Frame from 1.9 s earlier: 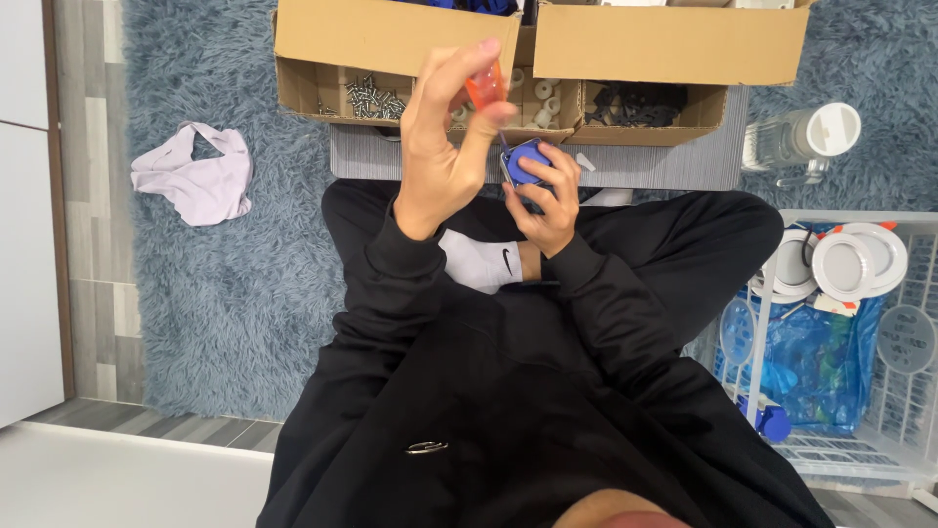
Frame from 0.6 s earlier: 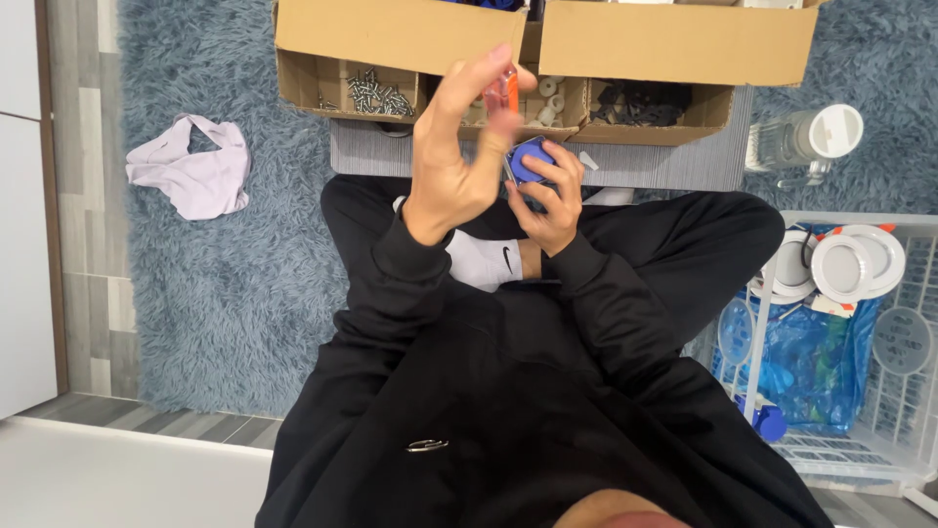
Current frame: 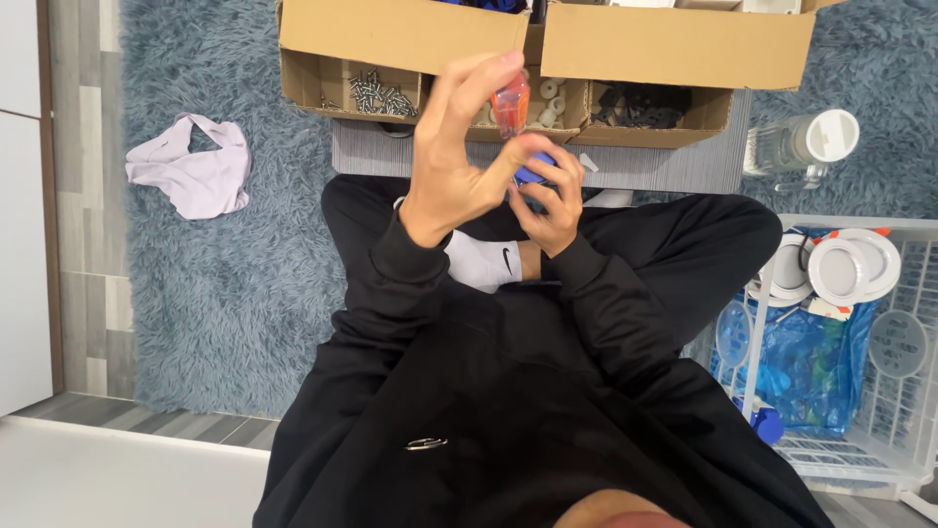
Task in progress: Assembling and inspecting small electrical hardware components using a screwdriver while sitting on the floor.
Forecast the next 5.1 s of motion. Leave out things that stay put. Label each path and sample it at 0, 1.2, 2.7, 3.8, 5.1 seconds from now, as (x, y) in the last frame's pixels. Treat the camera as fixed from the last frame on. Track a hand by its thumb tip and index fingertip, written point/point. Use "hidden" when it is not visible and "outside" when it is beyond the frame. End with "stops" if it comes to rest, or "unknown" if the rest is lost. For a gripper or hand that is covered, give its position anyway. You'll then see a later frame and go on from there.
orange-handled screwdriver: (510, 109) (480, 256) (511, 266) stops
white socket box with blue lid: (533, 166) (534, 164) (537, 236) (529, 238) (536, 243)
left hand: (545, 137)/(515, 66) (480, 244)/(509, 242) (499, 213)/(537, 201) (524, 255)/(528, 210) (530, 274)/(536, 214)
right hand: (510, 183)/(524, 190) (522, 187)/(532, 187) (537, 265)/(560, 204) (533, 267)/(545, 203) (545, 250)/(544, 214)

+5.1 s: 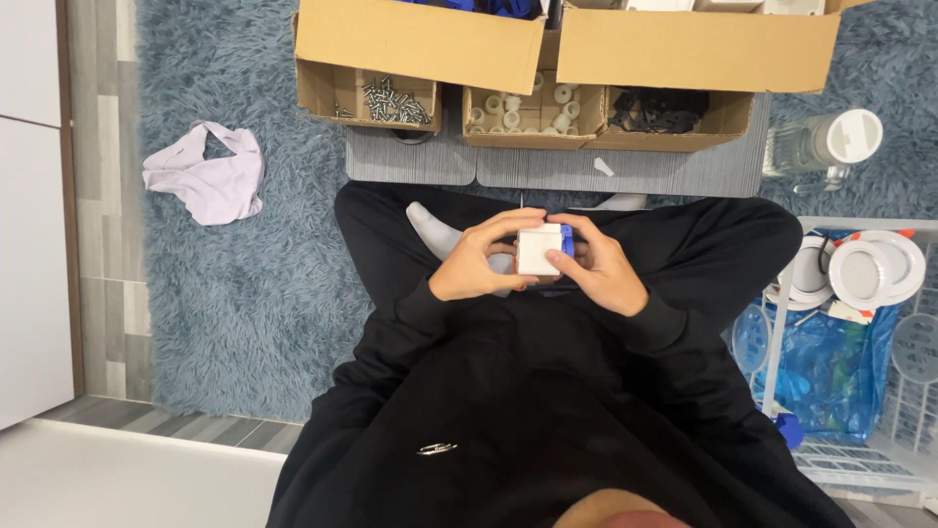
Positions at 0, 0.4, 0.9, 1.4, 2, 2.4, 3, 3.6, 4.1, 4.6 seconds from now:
left hand: (538, 281)/(543, 220) (521, 241)/(530, 210) (538, 272)/(537, 218) (522, 240)/(531, 205) (541, 264)/(539, 217) (542, 271)/(532, 199) (524, 245)/(535, 217) (542, 270)/(533, 199) (524, 244)/(532, 219) (543, 268)/(541, 219)
right hand: (552, 256)/(551, 220) (543, 268)/(548, 224) (565, 250)/(559, 203) (547, 265)/(550, 217) (567, 236)/(552, 209) (548, 250)/(553, 207) (537, 268)/(542, 222) (543, 262)/(549, 210) (540, 270)/(537, 235) (550, 250)/(553, 210)

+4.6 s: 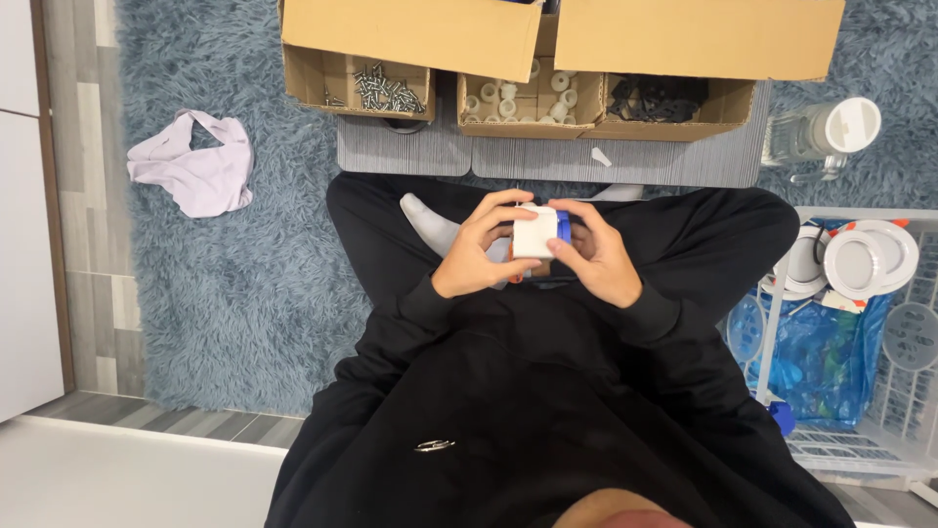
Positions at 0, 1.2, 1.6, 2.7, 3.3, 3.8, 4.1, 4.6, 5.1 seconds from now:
white socket box with blue lid: (541, 232) (548, 236) (536, 244) (544, 239) (546, 247) (563, 244) (571, 248) (839, 281) (818, 341)
left hand: (541, 262)/(539, 212) (540, 272)/(537, 199) (534, 253)/(536, 213) (535, 268)/(540, 215) (525, 253)/(540, 209) (545, 278)/(556, 228) (560, 274)/(574, 221) (531, 234)/(538, 217) (515, 201)/(494, 212)
right hand: (548, 243)/(551, 203) (552, 247)/(557, 208) (536, 274)/(540, 223) (540, 276)/(556, 205) (550, 274)/(554, 231) (552, 262)/(561, 209) (561, 264)/(562, 240) (757, 292)/(815, 264) unknown

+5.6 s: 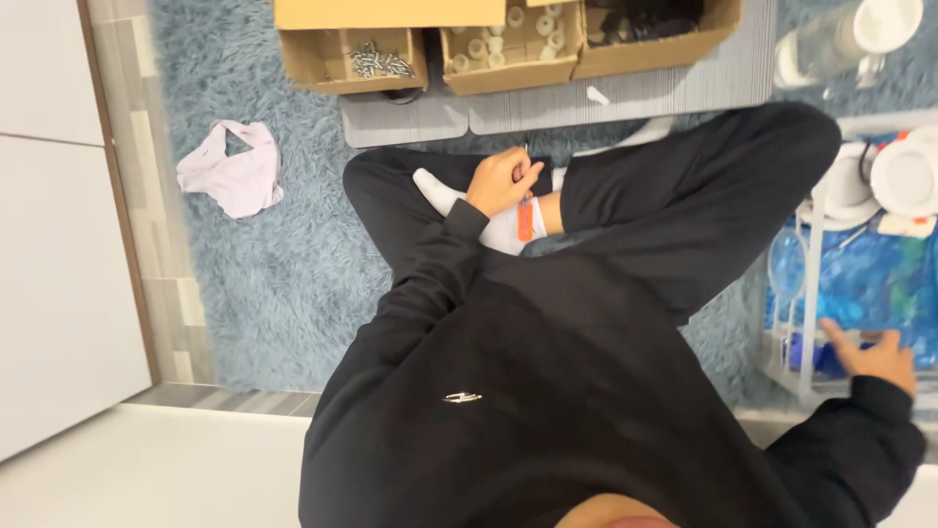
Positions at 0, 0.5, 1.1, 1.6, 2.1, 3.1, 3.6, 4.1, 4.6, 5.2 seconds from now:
white socket box with blue lid: (891, 330) (886, 356) (885, 360) (889, 348) (898, 324) stops
blue socket cover with black insert: hidden hidden hidden hidden hidden hidden hidden hidden (501, 127) (539, 106)
left hand: (539, 169)/(520, 178) (550, 169)/(532, 175) (552, 170)/(535, 174) (554, 175)/(538, 177) (499, 68)/(491, 68) unknown
right hand: (821, 324)/(875, 343) (790, 329)/(820, 323) (803, 330)/(825, 339) (840, 290)/(861, 287) (754, 119)/(796, 99) (746, 115)/(781, 97) (749, 113)/(783, 97) (797, 105)/(813, 78) (704, 44)/(690, 25) (630, 36)/(659, 74)

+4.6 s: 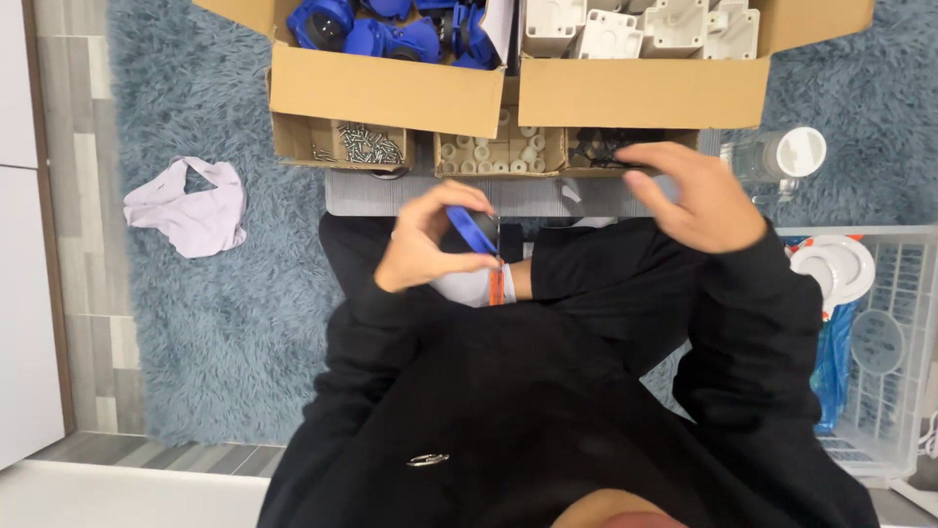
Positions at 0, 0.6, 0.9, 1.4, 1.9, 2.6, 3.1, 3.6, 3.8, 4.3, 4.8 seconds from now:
blue socket cover with black insert: (471, 230) (502, 201) (502, 197) (518, 200) stops
black rubber gasket: hidden hidden hidden hidden hidden hidden (615, 138) (569, 193) (552, 205) (552, 223) (545, 230)
left hand: (492, 265)/(482, 208) (505, 212)/(522, 215) (506, 208)/(524, 208) (518, 219)/(525, 206) (524, 220)/(522, 200) (525, 220)/(523, 200) (523, 222)/(521, 200) (522, 219)/(519, 200) (521, 224)/(514, 203) (555, 461)/(564, 457) (463, 459)/(547, 456)
right hand: (639, 179)/(628, 160) (579, 152)/(603, 179) (572, 144)/(595, 166) (571, 140)/(612, 167) (569, 148)/(606, 178) (569, 145)/(598, 163) (617, 157)/(616, 151) (584, 198)/(580, 181) (571, 206)/(565, 190) (573, 227)/(570, 212) (569, 234)/(564, 220)

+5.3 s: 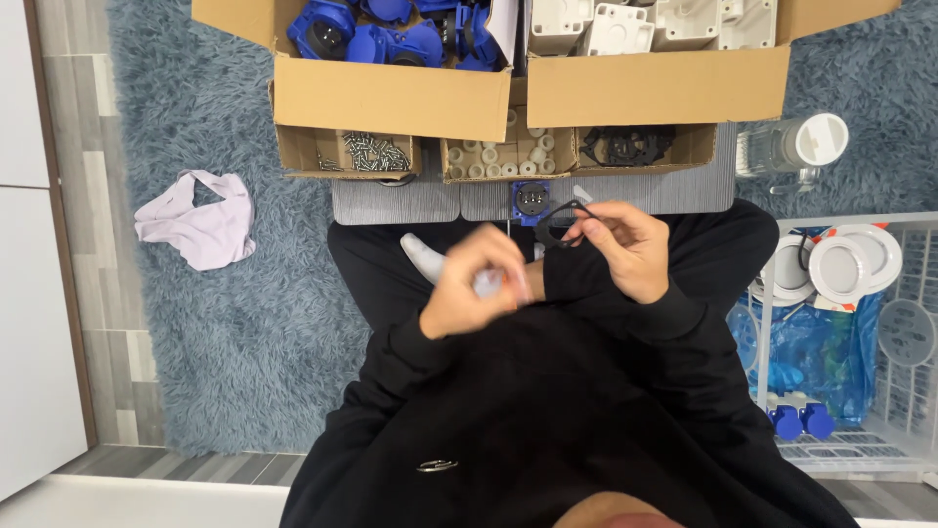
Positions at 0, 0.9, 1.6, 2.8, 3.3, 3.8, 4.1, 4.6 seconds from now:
black rubber gasket: (563, 224) (547, 225) (540, 249) (536, 238) (533, 224) (528, 198) stops
left hand: (532, 309)/(529, 278) (525, 242)/(537, 229) (525, 254)/(529, 248) (517, 242)/(523, 247) (514, 231)/(522, 234) (514, 216)/(517, 209) (510, 206)/(519, 206) (517, 207)/(523, 206)
right hand: (586, 224)/(581, 210) (551, 247)/(557, 220) (560, 245)/(556, 241) (553, 240)/(551, 240) (548, 229)/(548, 226) (544, 210)/(545, 204) (545, 204)/(544, 201) (546, 202)/(543, 201)

